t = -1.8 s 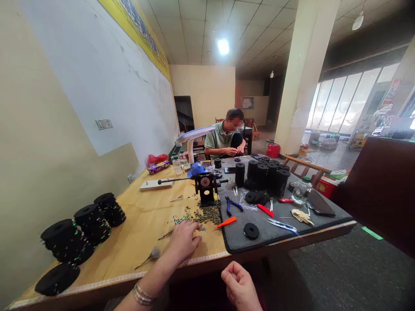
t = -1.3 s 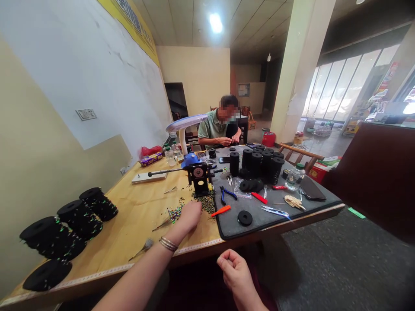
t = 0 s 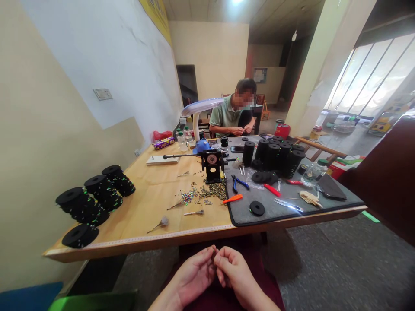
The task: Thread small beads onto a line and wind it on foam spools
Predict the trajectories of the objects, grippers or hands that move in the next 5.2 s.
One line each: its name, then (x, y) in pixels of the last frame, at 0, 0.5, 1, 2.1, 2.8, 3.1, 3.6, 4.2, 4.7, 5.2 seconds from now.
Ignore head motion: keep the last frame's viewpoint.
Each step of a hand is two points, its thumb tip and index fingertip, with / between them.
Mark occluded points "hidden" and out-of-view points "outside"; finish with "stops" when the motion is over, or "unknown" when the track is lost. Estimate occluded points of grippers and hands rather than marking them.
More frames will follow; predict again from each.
left hand: (214, 250)/(215, 249) (214, 250)/(216, 250) (214, 250)/(215, 250) (218, 251)/(220, 250) (217, 250)/(221, 249) (217, 251)/(221, 252) (216, 251)/(217, 253) (217, 253)/(217, 258) (217, 250)/(215, 257) (217, 254)/(215, 254)
right hand: (214, 254)/(219, 264) (215, 253)/(220, 264) (214, 253)/(219, 264) (216, 250)/(219, 260) (218, 248)/(220, 255) (218, 249)/(218, 252) (216, 251)/(217, 251) (214, 256)/(218, 255) stops

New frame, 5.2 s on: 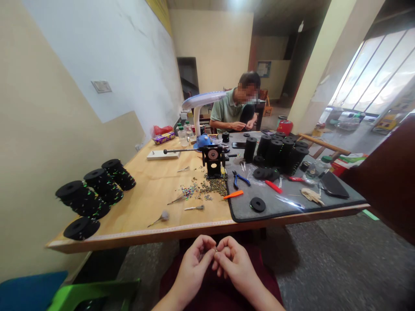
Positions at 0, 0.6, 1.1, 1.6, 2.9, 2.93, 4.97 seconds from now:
blue-handled pliers: (239, 178) (239, 178) (239, 178) (239, 178) (239, 178) (239, 178) (244, 171)
thin line with small bead: (216, 250) (216, 253) hidden hidden (219, 259) (220, 258) (245, 251)
left hand: (218, 249)/(215, 249) (218, 253)/(219, 254) (215, 257)/(220, 261) (214, 261)/(218, 267) (217, 245)/(211, 246) (217, 244)/(211, 246) (248, 178)/(244, 175)
right hand: (214, 250)/(219, 252) (213, 254)/(217, 256) (214, 261)/(219, 261) (214, 266)/(218, 265) (223, 262)/(226, 263) (223, 261)/(226, 263) (245, 244)/(250, 250)

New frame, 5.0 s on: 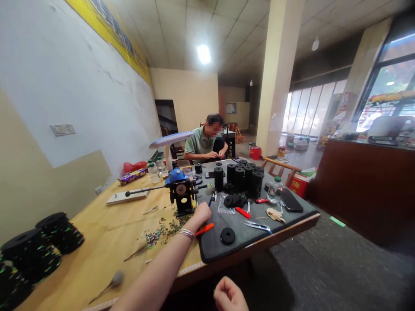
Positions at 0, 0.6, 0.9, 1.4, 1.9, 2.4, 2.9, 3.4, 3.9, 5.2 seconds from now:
blue-handled pliers: (211, 201) outside outside outside outside outside outside outside outside (190, 246)
thin line with small bead: (214, 298) (197, 308) outside outside outside hidden hidden hidden hidden hidden
left hand: (217, 208)/(214, 205) outside outside outside outside outside outside outside outside (190, 255)/(188, 245)
right hand: (214, 288)/(221, 295) (200, 305)/outside outside outside outside (187, 310)/outside (202, 301)/outside (206, 302)/outside (186, 305)/outside (204, 283)/(205, 294)

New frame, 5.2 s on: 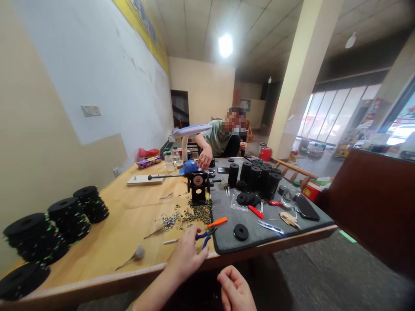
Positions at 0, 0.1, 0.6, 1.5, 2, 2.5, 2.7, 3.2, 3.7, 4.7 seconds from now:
blue-handled pliers: (206, 236) (214, 228) (224, 221) stops
white stick with gray tip: (172, 241) (172, 241) (172, 241) (172, 241) (172, 241) (172, 241) (177, 240) (181, 252) (192, 307) (194, 308)
thin line with small bead: hidden hidden hidden hidden (190, 296) (200, 302) (204, 304) (213, 310) (206, 310) hidden
left hand: (205, 244)/(204, 234) (214, 236)/(212, 229) (224, 227)/(224, 221) (196, 289)/(192, 292) (191, 280)/(186, 288) (190, 277)/(186, 284) (178, 247)/(180, 247) (184, 256)/(185, 257) (198, 298)/(190, 301) (199, 295)/(196, 295)
right hand: (222, 273)/(220, 283) (223, 272)/(220, 281) (229, 267)/(227, 276) (193, 288)/(198, 302) (192, 291)/(193, 302) (194, 286)/(202, 295) (202, 275)/(207, 285) (205, 274)/(208, 283) (198, 285)/(202, 294) (197, 285)/(203, 295)

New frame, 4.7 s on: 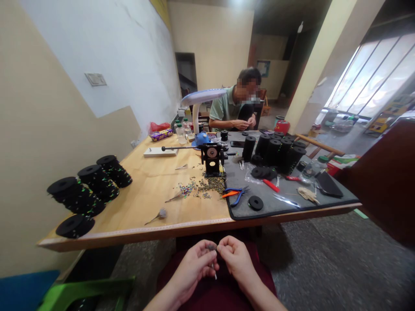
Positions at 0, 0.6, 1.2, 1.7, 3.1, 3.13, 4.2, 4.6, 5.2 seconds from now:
white stick with gray tip: (213, 259) (209, 258) (208, 258) (205, 253) (204, 256) (204, 256) (199, 257) (198, 253) (195, 256)
left hand: (218, 252)/(215, 250) (217, 249)/(213, 254) (217, 248)/(213, 253) (216, 251)/(214, 256) (217, 253)/(217, 259) (217, 253)/(217, 258) (217, 247)/(214, 252) (214, 244)/(210, 251) (211, 239)/(205, 246)
right hand: (215, 244)/(221, 251) (212, 251)/(216, 259) (213, 252)/(217, 261) (214, 249)/(219, 255) (218, 243)/(221, 252) (218, 243)/(221, 251) (215, 253)/(221, 261) (216, 256)/(218, 261) (214, 256)/(217, 263)

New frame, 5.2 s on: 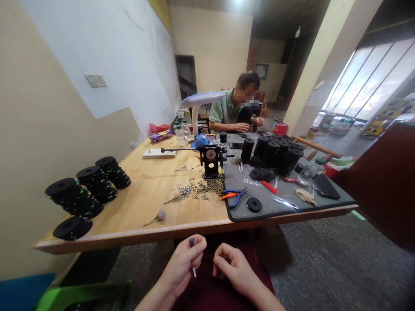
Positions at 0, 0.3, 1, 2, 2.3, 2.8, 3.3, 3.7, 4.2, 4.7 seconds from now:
white stick with gray tip: (193, 257) (197, 253) (208, 265) (210, 264) (210, 265) (211, 262) (207, 259) stops
left hand: (209, 241)/(204, 248) (214, 246)/(209, 254) (217, 251)/(211, 255) (220, 256)/(209, 260) (219, 257)/(209, 261) (218, 251)/(214, 256) (216, 247)/(211, 253) (216, 247)/(212, 254) (216, 251)/(213, 256) (215, 255)/(213, 261)
right hand: (213, 257)/(216, 264) (209, 254)/(212, 258) (215, 246)/(220, 254) (213, 248)/(218, 256) (213, 249)/(218, 256) (215, 247)/(219, 255) (214, 251)/(217, 261) (214, 251)/(216, 261) (213, 254)/(216, 261) (214, 257)/(214, 260)

